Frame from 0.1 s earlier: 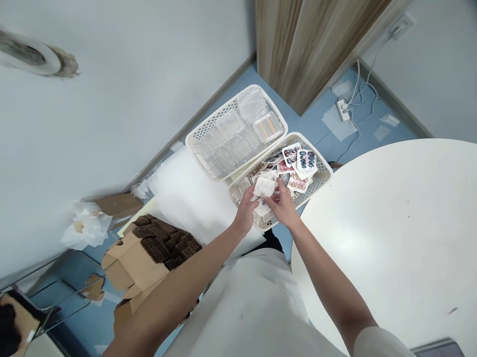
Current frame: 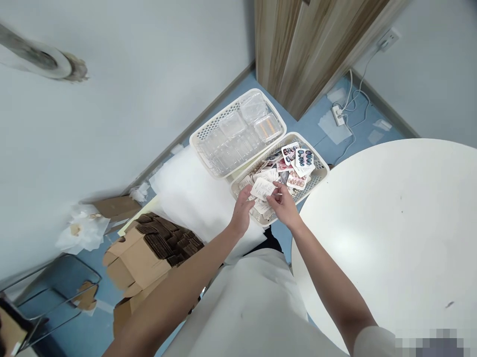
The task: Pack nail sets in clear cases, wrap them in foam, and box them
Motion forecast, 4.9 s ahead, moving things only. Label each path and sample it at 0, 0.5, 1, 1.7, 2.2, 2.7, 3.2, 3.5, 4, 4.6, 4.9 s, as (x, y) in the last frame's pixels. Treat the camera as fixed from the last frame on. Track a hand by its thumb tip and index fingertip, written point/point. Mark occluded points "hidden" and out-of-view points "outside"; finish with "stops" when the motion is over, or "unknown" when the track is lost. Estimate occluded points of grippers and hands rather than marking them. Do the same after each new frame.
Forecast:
white card of pink press-on nails: (262, 188) (260, 235) (297, 333) outside outside (418, 356) (376, 311) (347, 279) (318, 240) (313, 235) (314, 234)
left hand: (254, 201)/(251, 186) (244, 255)/(242, 235) outside/(287, 346) outside outside outside/(408, 345) (371, 329)/(381, 302) (340, 293)/(361, 271) (305, 242)/(321, 228) (302, 239)/(314, 222) (297, 246)/(309, 238)
right hand: (268, 196)/(272, 183) (274, 253)/(275, 248) outside/(281, 351) outside outside outside (370, 327)/(402, 320) (345, 293)/(367, 279) (319, 253)/(331, 237) (312, 249)/(327, 235) (303, 258)/(310, 243)

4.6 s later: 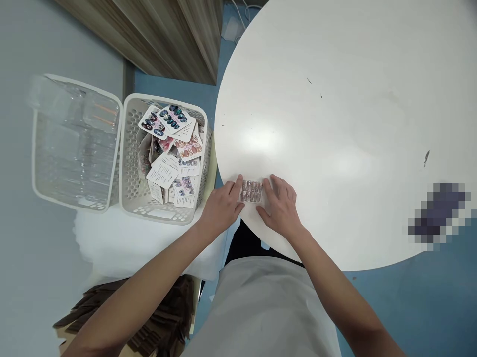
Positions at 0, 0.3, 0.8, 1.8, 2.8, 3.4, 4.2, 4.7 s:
white card of pink press-on nails: (252, 191) (252, 190) (249, 176) (248, 170) stops
left hand: (243, 204)/(244, 178) (241, 215)/(248, 198) (240, 207)/(244, 184) (243, 210)/(247, 188) (239, 354)/(230, 322) outside outside/(29, 154) outside/(24, 101)
right hand: (261, 206)/(264, 181) (255, 222)/(255, 201) (251, 212)/(251, 189) (254, 212)/(255, 190) (283, 340)/(265, 336) outside (61, 147)/(42, 117) (57, 112)/(50, 87)

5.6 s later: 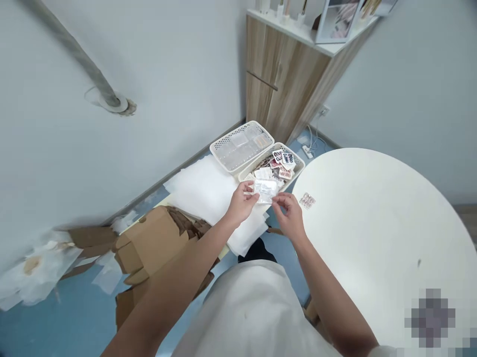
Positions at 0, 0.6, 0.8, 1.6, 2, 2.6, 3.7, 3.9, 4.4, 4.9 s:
clear hinged plastic case: (265, 190) (331, 291) (357, 306) (400, 304) (398, 308) (386, 293) (385, 290) (381, 290) (387, 296) (384, 299)
left hand: (260, 196)/(254, 185) (333, 293)/(334, 276) (365, 310)/(366, 291) (409, 294)/(390, 279) (409, 315)/(391, 282) (394, 308)/(378, 285) (380, 308)/(384, 268) (378, 305)/(385, 272) (382, 311)/(390, 280) (376, 293)/(371, 276)
right hand: (275, 204)/(273, 200) (357, 312)/(354, 294) (386, 330)/(383, 309) (437, 336)/(425, 319) (430, 345)/(427, 329) (407, 326)/(405, 313) (386, 313)/(406, 294) (383, 314)/(401, 294) (395, 320)/(410, 303) (409, 323)/(406, 304)

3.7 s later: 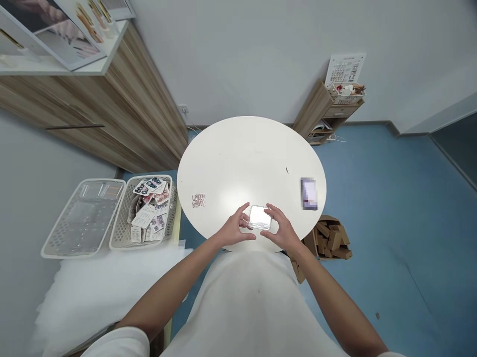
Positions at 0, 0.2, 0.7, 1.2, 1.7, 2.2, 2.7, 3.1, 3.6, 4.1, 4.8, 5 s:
clear hinged plastic case: (259, 217) (257, 221) (260, 222) (262, 224) (256, 223) (257, 221) (261, 209) (261, 209) (261, 205) stops
left hand: (256, 236)/(250, 205) (254, 236)/(251, 208) (257, 237)/(254, 210) (251, 228)/(250, 216) (248, 237)/(249, 231) (251, 231)/(251, 226) (255, 218)/(254, 212) (259, 224)/(254, 208) (259, 221)/(254, 206) (260, 221)/(254, 205) (233, 214)/(228, 204) (205, 210)/(203, 201)
right hand: (263, 233)/(264, 211) (261, 237)/(262, 214) (263, 235)/(266, 215) (267, 230)/(267, 216) (266, 227)/(266, 218) (265, 236)/(267, 224) (270, 227)/(269, 212) (272, 225)/(269, 210) (272, 221)/(269, 206) (271, 221)/(269, 207) (258, 207)/(258, 197) (229, 209)/(225, 202)

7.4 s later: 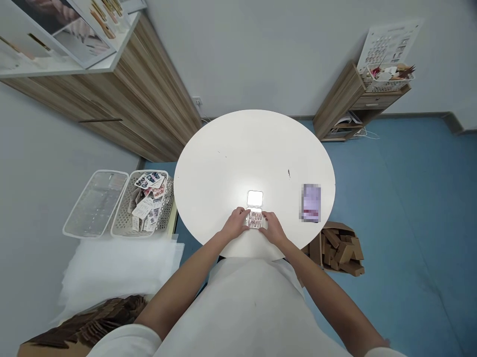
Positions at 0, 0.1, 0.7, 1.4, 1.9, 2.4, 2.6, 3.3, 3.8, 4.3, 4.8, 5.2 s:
white card of pink press-on nails: (254, 219) (254, 218) (254, 216) (253, 222) (232, 254) (217, 288) (216, 293) (208, 294) (208, 283) (211, 281) (218, 272) (234, 265)
clear hinged plastic case: (254, 209) (254, 209) (254, 208) (253, 214) (233, 241) (221, 270) (220, 276) (215, 276) (210, 281) (213, 279) (219, 271) (234, 264)
left hand: (248, 228)/(252, 212) (247, 227)/(251, 211) (246, 226)/(250, 210) (247, 224)/(244, 217) (225, 247)/(224, 241) (209, 274)/(213, 262) (207, 278)/(212, 266) (202, 274)/(214, 258) (203, 264)/(214, 253) (206, 261)/(218, 251) (217, 274)/(227, 258) (231, 272)/(235, 257)
right hand: (261, 229)/(261, 213) (261, 228)/(260, 213) (260, 226)/(259, 212) (259, 234)/(262, 215) (244, 275)/(251, 236) (239, 282)/(245, 250) (237, 284)/(246, 251) (231, 281)/(241, 253) (236, 282)/(238, 258) (232, 289)/(241, 262) (234, 280)/(245, 256) (251, 271)/(255, 250)

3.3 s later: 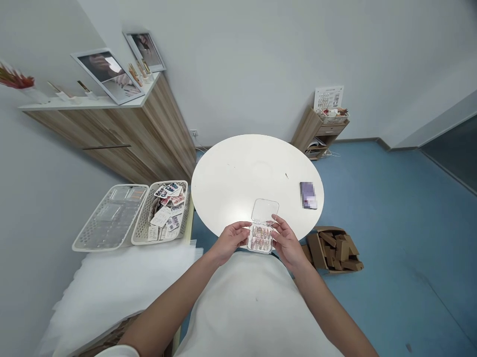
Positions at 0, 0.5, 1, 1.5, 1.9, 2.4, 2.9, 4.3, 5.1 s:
white card of pink press-on nails: (261, 238) (258, 231) (260, 230) (261, 228) (270, 224) (285, 219) (255, 216) (200, 191) (203, 195)
clear hinged plastic case: (262, 227) (259, 231) (260, 231) (261, 229) (270, 225) (283, 221) (255, 217) (200, 191) (203, 195)
left hand: (250, 231)/(252, 226) (248, 226)/(250, 224) (249, 225)/(253, 223) (258, 236)/(259, 231) (267, 236)/(264, 232) (279, 232)/(274, 231) (249, 232)/(241, 226) (204, 208)/(199, 201) (214, 235)/(203, 229)
right hand: (273, 231)/(273, 217) (277, 230)/(272, 220) (275, 237)/(273, 226) (272, 236)/(273, 225) (282, 232)/(279, 222) (291, 229)/(286, 222) (264, 226)/(262, 220) (207, 207)/(214, 198) (232, 236)/(228, 231)

